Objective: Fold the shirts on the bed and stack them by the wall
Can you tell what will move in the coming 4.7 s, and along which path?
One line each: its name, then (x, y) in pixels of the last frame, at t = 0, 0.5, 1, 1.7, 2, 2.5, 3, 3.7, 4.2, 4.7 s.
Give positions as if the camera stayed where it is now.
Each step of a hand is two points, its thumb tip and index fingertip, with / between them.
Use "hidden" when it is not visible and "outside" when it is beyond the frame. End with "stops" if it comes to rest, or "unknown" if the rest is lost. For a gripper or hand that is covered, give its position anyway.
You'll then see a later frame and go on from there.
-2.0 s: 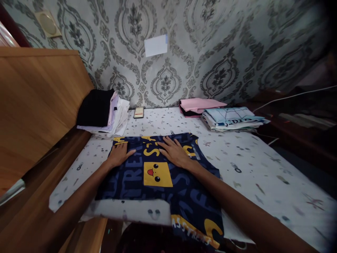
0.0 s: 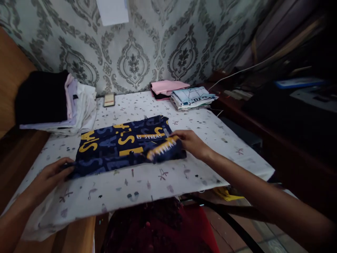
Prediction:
left hand: (80, 169)/(76, 169) (83, 163)/(82, 162) (101, 154)/(102, 148) (153, 135)/(151, 136) (153, 131)/(151, 131) (151, 131)/(150, 129) (153, 145)/(152, 135) (99, 152)/(98, 142) (84, 133)/(82, 136) unknown
right hand: (169, 141)/(168, 144) (165, 137)/(162, 131) (191, 135)/(186, 140) (186, 152)/(185, 153) (187, 153)/(186, 154) (190, 154)/(188, 155) (154, 140)/(147, 133) (150, 142)/(147, 133) (82, 180)/(86, 172) (90, 162)/(86, 162)

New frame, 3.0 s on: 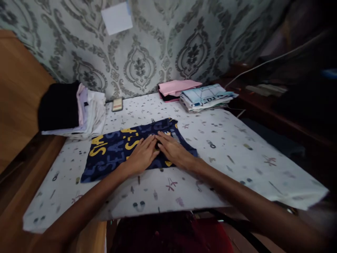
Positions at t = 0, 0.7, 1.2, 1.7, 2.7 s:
navy shirt with yellow print: (134, 148) (137, 148) (137, 148) (136, 147) (152, 147)
left hand: (159, 152)/(158, 140) (106, 157)/(105, 147) (94, 138)/(92, 140) unknown
right hand: (160, 146)/(153, 138) (157, 147)/(153, 138) (90, 184)/(94, 177) (97, 167)/(94, 166) (142, 158)/(147, 158)

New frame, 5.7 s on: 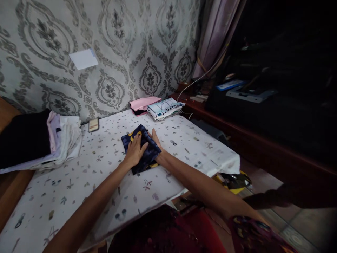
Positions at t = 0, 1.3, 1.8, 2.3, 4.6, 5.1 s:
navy shirt with yellow print: (143, 149) (143, 151) (143, 152) (145, 154) (146, 101) (142, 100)
left hand: (147, 142)/(141, 135) (143, 135)/(144, 129) (142, 141)/(139, 134) (129, 157)/(124, 153) (135, 103)/(132, 102) (136, 99)/(135, 100)

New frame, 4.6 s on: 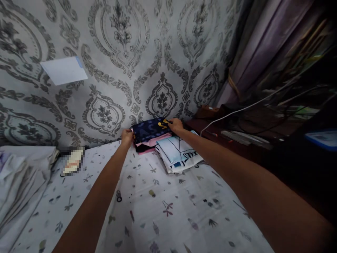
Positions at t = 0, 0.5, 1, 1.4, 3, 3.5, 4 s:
left hand: (136, 132)/(133, 129) (137, 129)/(136, 128) (27, 185)/(34, 176) outside unknown
right hand: (168, 125)/(167, 122) (150, 125)/(151, 118) (145, 132)/(143, 131) (135, 171)/(134, 170) unknown

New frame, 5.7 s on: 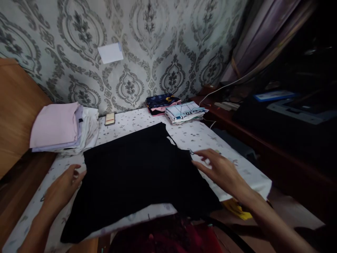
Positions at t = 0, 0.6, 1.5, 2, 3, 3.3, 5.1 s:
black shirt: (138, 177) (141, 173) (140, 172) (139, 168) (141, 170) (140, 168) (131, 168)
left hand: (84, 171)/(81, 168) (92, 149)/(93, 150) (94, 148)/(96, 147) (99, 133)/(99, 129) (106, 143)/(105, 138) (96, 145)/(92, 138) unknown
right hand: (193, 160)/(192, 154) (160, 125)/(161, 123) (160, 137)/(156, 132) (149, 117)/(146, 109) (150, 125)/(151, 120) (151, 125)/(151, 120) (200, 184)/(201, 171)

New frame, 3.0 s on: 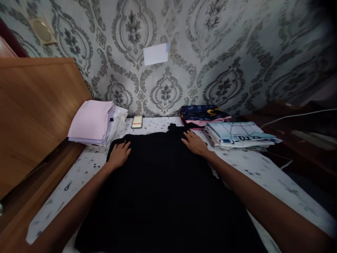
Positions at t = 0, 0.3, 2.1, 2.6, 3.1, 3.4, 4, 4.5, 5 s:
black shirt: (161, 191) (161, 189) (154, 193) (156, 219) (154, 207) (153, 209) (154, 206) (156, 203) (154, 199)
left hand: (129, 148)/(129, 142) (119, 148)/(117, 139) unknown
right hand: (182, 139)/(184, 133) (183, 139)/(184, 134) outside outside outside (208, 233)/(196, 212) (190, 207)/(183, 188) (189, 205)/(183, 188) (173, 191)/(168, 175)

